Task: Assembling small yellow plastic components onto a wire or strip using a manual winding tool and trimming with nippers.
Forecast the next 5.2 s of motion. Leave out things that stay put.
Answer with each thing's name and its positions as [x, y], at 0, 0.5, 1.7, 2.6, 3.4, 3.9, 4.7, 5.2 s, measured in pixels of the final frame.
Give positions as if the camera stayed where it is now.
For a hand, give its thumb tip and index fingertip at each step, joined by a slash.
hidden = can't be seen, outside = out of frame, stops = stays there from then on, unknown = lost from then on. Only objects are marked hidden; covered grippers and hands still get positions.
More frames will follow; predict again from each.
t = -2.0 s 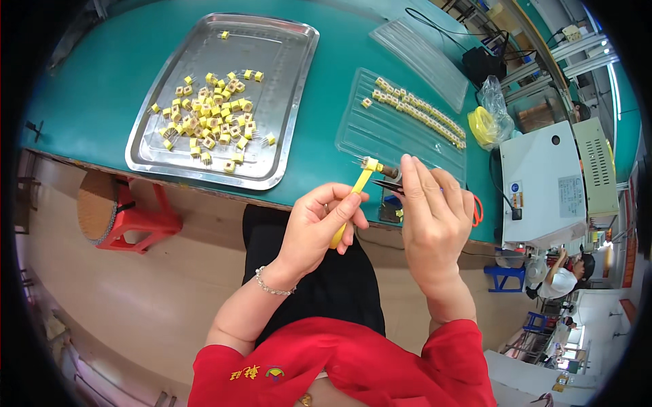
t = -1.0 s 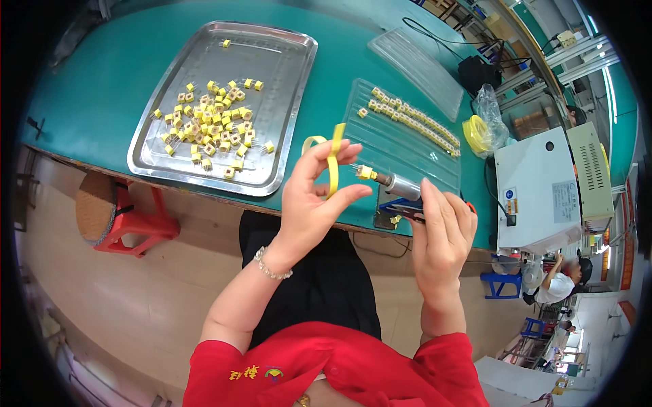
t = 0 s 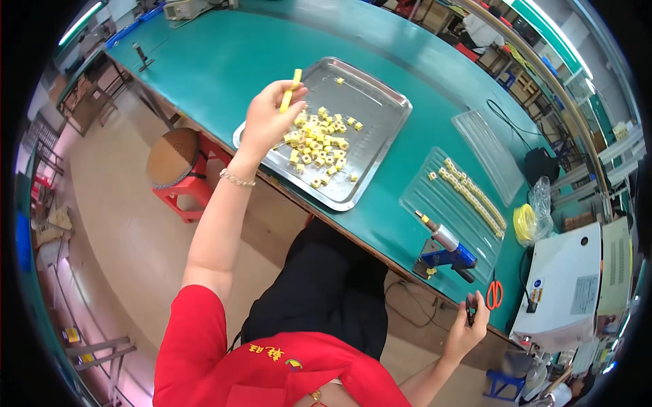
yellow tape roll: [289, 95] [356, 263] [366, 300] [366, 280] [362, 280] [357, 285] [363, 285] [357, 286]
dark thread nippers: [471, 308] [479, 209] [406, 325] [411, 307] [404, 308] stops
small yellow pinned bobbin: [432, 175] [432, 175] [379, 325] [373, 299] stops
left hand: [301, 103]/[296, 86] [354, 278]/[365, 260] [365, 324]/[378, 302] [365, 302]/[369, 280] [362, 310]/[369, 296] [359, 307]/[368, 291] [365, 309]/[372, 298] [362, 306]/[369, 286]
right hand: [466, 304]/[477, 292] [460, 213]/[463, 205] [379, 329]/[390, 319] [382, 305]/[383, 299] [374, 313]/[377, 310] [375, 309]/[377, 308] [375, 309]/[379, 310] [379, 309]/[379, 304]

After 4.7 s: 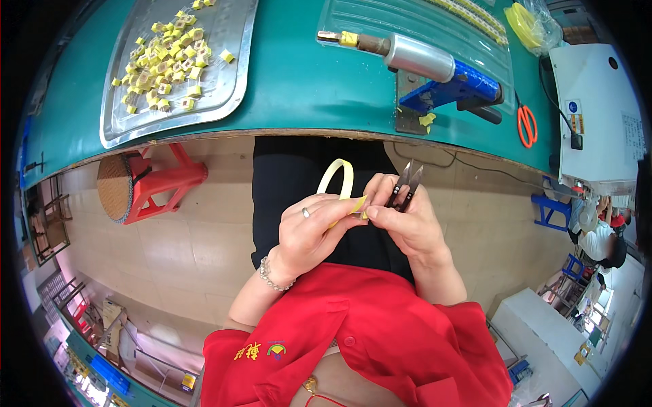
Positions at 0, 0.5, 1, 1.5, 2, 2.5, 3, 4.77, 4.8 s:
left hand: [356, 217]/[356, 203] [352, 215]/[345, 184] [353, 213]/[351, 190] [351, 214]/[346, 190] [358, 221]/[350, 199] [359, 220]/[350, 202] [361, 220]/[357, 200] [354, 218]/[345, 188] [354, 217]/[345, 188]
right hand: [371, 212]/[378, 210] [374, 213]/[373, 202] [363, 222]/[371, 209] [369, 221]/[371, 209] [367, 222]/[372, 215] [370, 217]/[374, 209] [373, 209]/[375, 204] [370, 216]/[365, 198] [372, 216]/[365, 200]

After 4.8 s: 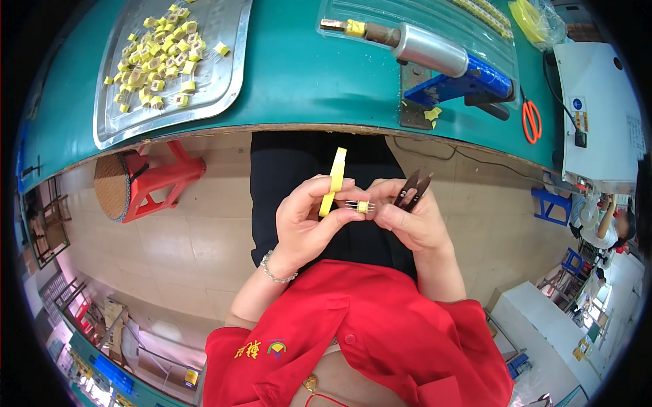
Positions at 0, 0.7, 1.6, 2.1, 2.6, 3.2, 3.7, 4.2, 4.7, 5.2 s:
small yellow pinned bobbin: [363, 207] [367, 220] [367, 209] [369, 210] [371, 209] [365, 204] [366, 206] [368, 202] [372, 210] [373, 206]
left hand: [357, 214]/[348, 184] [356, 218]/[357, 198] [356, 214]/[352, 187] [356, 213]/[352, 191] [355, 210]/[355, 191] [358, 209]/[350, 181] [360, 210]/[355, 181] [356, 203]/[351, 178] [363, 210]/[361, 189] [361, 209]/[360, 186]
right hand: [376, 213]/[369, 196] [378, 223]/[373, 209] [380, 204]/[370, 204] [376, 203]/[367, 200] [375, 202]/[370, 194] stops

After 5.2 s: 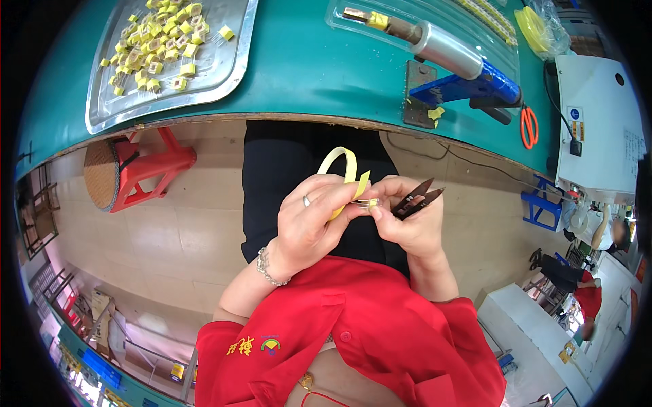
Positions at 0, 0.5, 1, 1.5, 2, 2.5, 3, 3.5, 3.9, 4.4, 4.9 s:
yellow tape roll: [338, 179] [254, 62] [283, 16] [304, 19] [335, 184] [352, 183] [356, 123] [348, 116] [346, 111] [347, 113] [342, 111]
dark thread nippers: [416, 200] [440, 188] [430, 181] [420, 181] [447, 174] [438, 188] [504, 26] [472, 8] outside outside [539, 92]
small yellow pinned bobbin: [373, 203] [290, 52] [332, 16] [364, 21] stops
left hand: [359, 206]/[360, 183] [291, 79]/[264, 44] [317, 43]/[299, 1] [334, 49]/[327, 1] [323, 201]/[341, 183] [355, 206]/[367, 162] [360, 165]/[364, 101] [354, 153]/[356, 95] [350, 148]/[352, 93] [349, 146]/[351, 92] [338, 142]/[335, 83]
right hand: [371, 210]/[369, 194] [401, 185]/[393, 175] [393, 180]/[386, 173] [382, 183]/[374, 177] [395, 178]/[389, 172] [384, 182]/[388, 180] [420, 19]/[429, 20] [392, 12]/[401, 18] [379, 12]/[390, 15] [366, 25]/[381, 32] [509, 76]/[502, 79]

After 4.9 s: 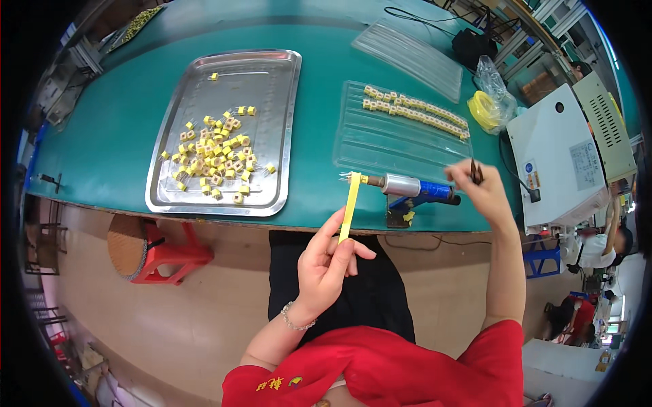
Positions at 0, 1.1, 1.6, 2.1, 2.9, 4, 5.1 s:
yellow tape roll: [345, 224] [341, 211] [341, 212] [341, 203] [339, 199] [339, 198] [344, 204]
dark thread nippers: [476, 172] [463, 231] [486, 210] [391, 197] [407, 185] [398, 151] [480, 183]
black winder crank handle: [450, 199] [446, 222] [455, 204] hidden hidden hidden [447, 203]
left hand: [345, 242]/[340, 207] [338, 234]/[329, 200] [329, 224]/[308, 186] [351, 189]/[335, 142] [355, 188]/[341, 144] [359, 189]/[343, 145] [326, 199]/[325, 169]
right hand: [451, 171]/[449, 175] [440, 223]/[441, 212] [457, 203]/[461, 187] [387, 186]/[377, 174] [382, 180]/[375, 170] [370, 181]/[373, 175] [461, 173]/[455, 169]

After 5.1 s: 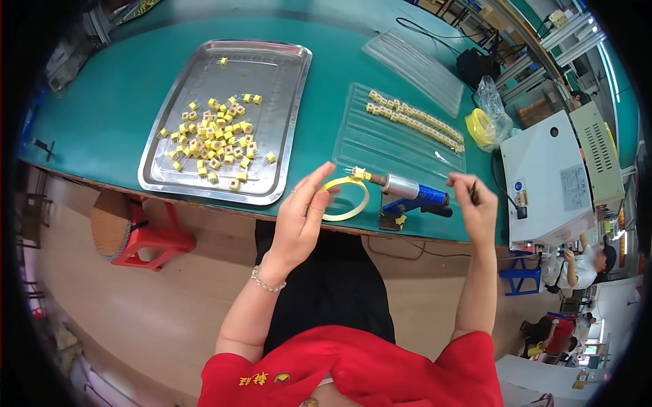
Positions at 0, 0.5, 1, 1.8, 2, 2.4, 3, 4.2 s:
yellow tape roll: [343, 199] [337, 217] [337, 215] [337, 205] [336, 201] [338, 200] [345, 225] [297, 192]
dark thread nippers: [474, 194] [455, 246] [468, 187] [462, 188] [457, 252] [477, 250] [459, 230] [397, 195]
black winder crank handle: [440, 211] [445, 233] [455, 172] [442, 180] [442, 237] [458, 238] [441, 210] [441, 210]
left hand: [326, 193]/[328, 163] [337, 241]/[329, 205] [335, 236]/[328, 201] [332, 225]/[323, 190] [333, 224]/[326, 188] [334, 220]/[328, 187] [336, 212]/[348, 194] [309, 206]/[298, 175]
right hand: [456, 183]/[451, 179] [438, 237]/[440, 222] [448, 182]/[450, 172] [445, 189]/[442, 183] [436, 233]/[435, 226] [453, 238]/[449, 230] [444, 233]/[449, 214] [411, 202]/[409, 176]

